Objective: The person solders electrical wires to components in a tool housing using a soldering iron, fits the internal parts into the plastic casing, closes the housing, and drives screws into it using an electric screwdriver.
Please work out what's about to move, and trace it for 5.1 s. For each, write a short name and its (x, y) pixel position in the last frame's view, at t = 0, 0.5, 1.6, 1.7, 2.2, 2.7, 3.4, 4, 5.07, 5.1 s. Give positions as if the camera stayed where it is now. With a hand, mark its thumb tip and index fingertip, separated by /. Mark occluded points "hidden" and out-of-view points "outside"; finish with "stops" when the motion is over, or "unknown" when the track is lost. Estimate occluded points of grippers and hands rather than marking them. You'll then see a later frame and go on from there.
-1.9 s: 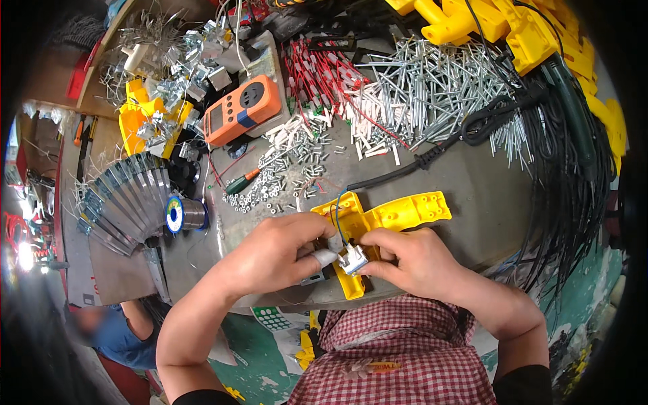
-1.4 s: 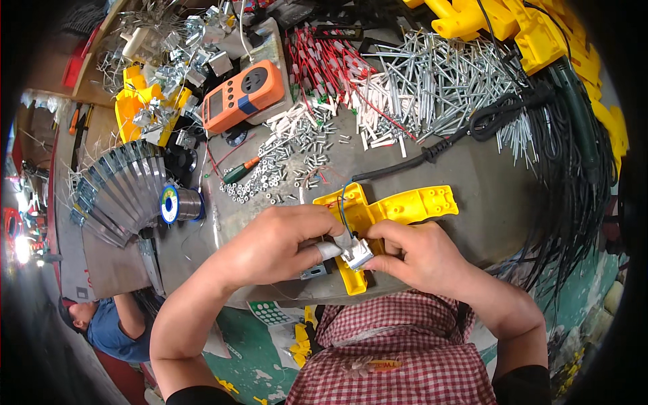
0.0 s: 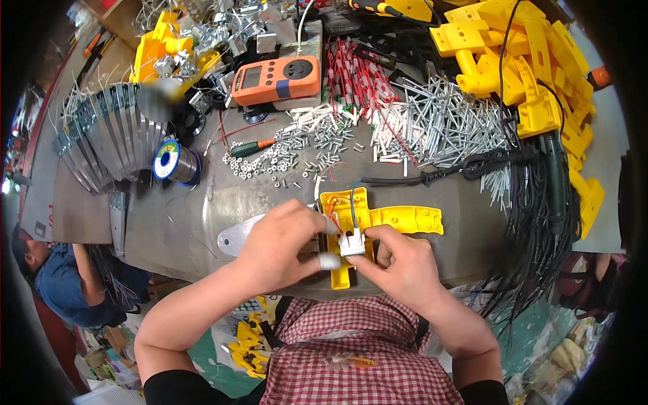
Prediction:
white and metal thermostat switch: (351, 244) (359, 257) (372, 245) (375, 247) (366, 251) (369, 250) (367, 249) (359, 249) (357, 243) (356, 240)
left hand: (329, 259)/(331, 225) (339, 255)/(372, 207) (338, 270)/(349, 229) (339, 270)/(349, 229) (342, 269)/(351, 228) (341, 265)/(354, 223) (335, 260)/(354, 226) (323, 261)/(333, 239) (324, 256)/(327, 238) (325, 256)/(327, 238)
right hand: (353, 261)/(371, 244) (369, 279)/(372, 247) (371, 262)/(379, 224) (380, 261)/(380, 224) (369, 279)/(371, 235) (368, 275)/(374, 232) (359, 272)/(370, 234) (353, 270)/(357, 233) (354, 262)/(349, 224) (353, 260)/(348, 223)

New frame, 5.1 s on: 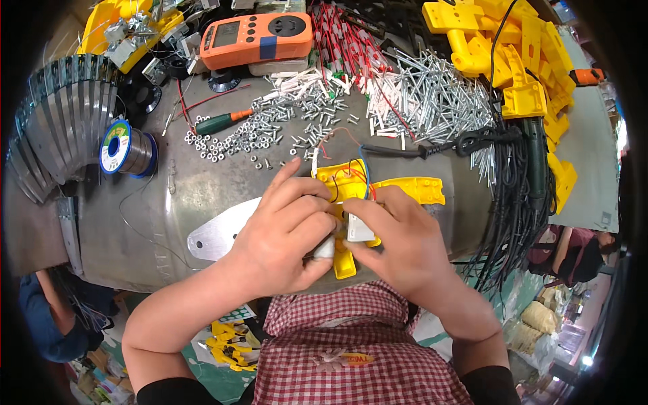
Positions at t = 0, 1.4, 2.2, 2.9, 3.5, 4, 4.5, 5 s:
yellow tool housing with metal heating plate: (342, 202) (360, 263) (359, 255) (359, 266) (353, 252) stops
white and metal thermostat switch: (358, 227) (375, 266) hidden hidden hidden hidden hidden hidden
dark green electric screwdriver: (536, 162) (536, 162) (536, 162) (550, 157) (530, 99) (527, 110) (534, 117) (520, 108)
left hand: (325, 249)/(330, 229) (316, 308)/(334, 247) (337, 312)/(379, 267) (330, 291)/(353, 247) (346, 261)/(345, 235) (345, 266)/(346, 245) (345, 268)/(344, 245) (346, 271)/(345, 246)
right hand: (355, 249)/(350, 209) (380, 282)/(369, 257) (383, 298)/(379, 283) (554, 158)/(551, 148) (490, 83)/(507, 57) (493, 91)/(512, 71) (504, 95)/(524, 80) (486, 84)/(508, 67)

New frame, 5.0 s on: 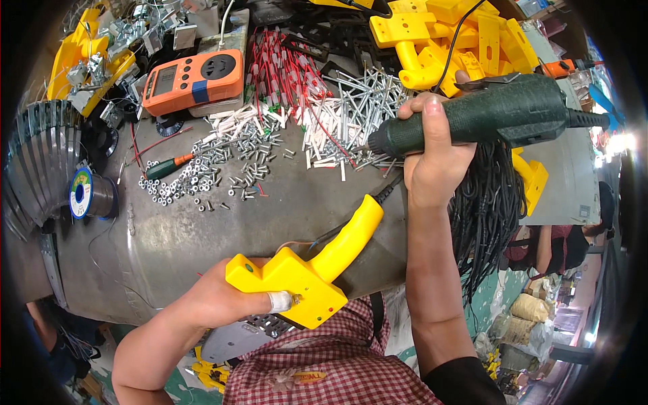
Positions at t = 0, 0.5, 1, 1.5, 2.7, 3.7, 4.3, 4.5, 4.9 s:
yellow tool housing with metal heating plate: (300, 287) (304, 278) (312, 279) (313, 282) (313, 276) (316, 270) (315, 272) (312, 272) (317, 279)
dark green electric screwdriver: (471, 119) (501, 159) (466, 145) (456, 141) (486, 223) (482, 316) (475, 346) (469, 354) (471, 358)
left hand: (290, 303)/(292, 277) (297, 277)/(295, 258) (304, 278)/(301, 262) (308, 286)/(307, 265) (304, 280)/(304, 257) (306, 273)/(302, 259) (308, 275)/(309, 259) (305, 275)/(308, 258) (314, 280)/(310, 263)
right hand: (426, 100)/(457, 75) (526, 145)/(513, 92) (456, 130)/(460, 87) (415, 132)/(440, 89) (501, 244)/(470, 109) (444, 382)/(496, 153) (426, 401)/(528, 222) (410, 394)/(509, 263) (395, 394)/(476, 293)

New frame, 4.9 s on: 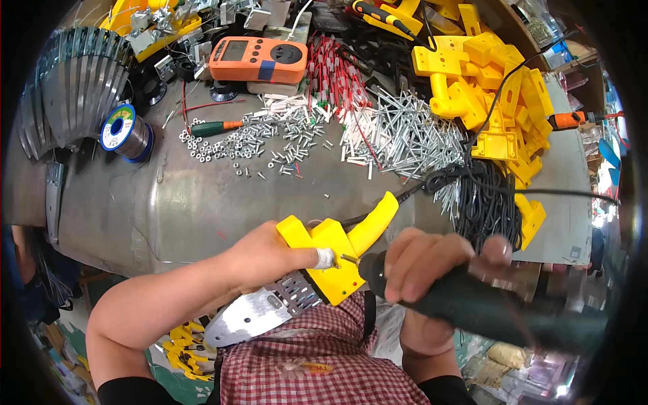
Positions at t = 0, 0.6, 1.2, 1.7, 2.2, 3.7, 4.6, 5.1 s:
yellow tool housing with metal heating plate: (329, 261) (327, 259) (326, 251) (329, 250) (329, 250) (330, 251) stops
dark green electric screwdriver: (486, 304) (458, 183) (488, 244) (473, 294) (471, 317) (477, 285) (481, 307) (481, 305)
left hand: (329, 260)/(324, 247) (324, 257)/(317, 244) (319, 246)/(316, 239) (325, 244)/(321, 236) (326, 242)/(323, 235) (316, 232)/(328, 242) (322, 238)/(333, 234) (326, 238)/(329, 235)
right hand: (412, 353)/(489, 238) (438, 172)/(458, 138) (525, 261)/(528, 163) (452, 351)/(522, 200) (412, 354)/(522, 235) (471, 347)/(524, 204) (459, 368)/(542, 232) (443, 361)/(529, 227)

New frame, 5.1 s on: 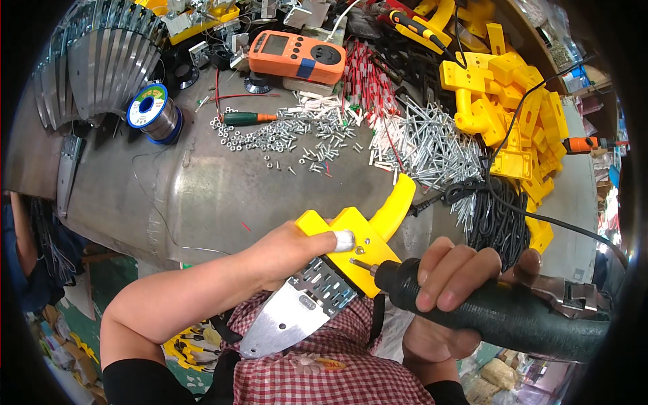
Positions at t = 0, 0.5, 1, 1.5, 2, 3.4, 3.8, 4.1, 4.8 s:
yellow tool housing with metal heating plate: (354, 250) (351, 249) (361, 252) (330, 236) (357, 238) (318, 230) (335, 246) stops
dark green electric screwdriver: (496, 309) (492, 305) (508, 228) (537, 201) (531, 218) stops
bundled black power cord: (461, 192) (461, 192) (461, 192) (461, 192) (522, 232) (487, 214) (483, 216) (480, 217) (477, 208)
left hand: (349, 239)/(350, 236) (350, 240)/(346, 240) (360, 252)/(353, 235) (311, 294)/(346, 267) (368, 259)/(385, 245) (343, 280)/(360, 256) (303, 228)/(319, 209) (322, 215)/(341, 205) (319, 231)/(344, 211)
right hand: (462, 357)/(543, 239) (450, 356)/(512, 244) (530, 227)/(515, 185) (528, 221)/(541, 206) (432, 266)/(441, 249) (378, 244)/(377, 233) (351, 253)/(355, 239) (347, 250)/(354, 241) (348, 247)/(357, 228)

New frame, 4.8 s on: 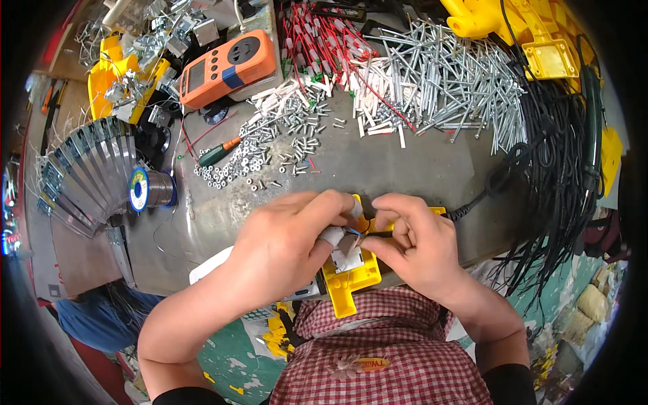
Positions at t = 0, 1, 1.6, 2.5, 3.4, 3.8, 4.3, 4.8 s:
yellow tool housing with metal heating plate: (344, 248) (343, 257) (346, 255) (337, 237) (329, 240) (348, 231) (337, 232) (334, 230)
bundled black power cord: (506, 172) (509, 174) (511, 173) (511, 181) (517, 190) stops
yellow plastic housing cover half: (550, 55) (550, 55) (550, 55) (550, 55) (550, 55) (550, 55) (547, 64) (465, 126)
left hand: (324, 239)/(342, 209) (329, 229)/(352, 208) (322, 241)/(355, 227) (373, 281)/(379, 244) (379, 287)/(390, 249) (383, 281)/(394, 240) (374, 285)/(383, 244) (371, 281)/(384, 241)
right hand: (366, 244)/(368, 221) (352, 247)/(364, 221) (376, 262)/(371, 248) (413, 241)/(408, 230) (345, 242)/(338, 233) (490, 25)/(476, 12) (562, 87)/(553, 47) (473, 134)/(471, 99)

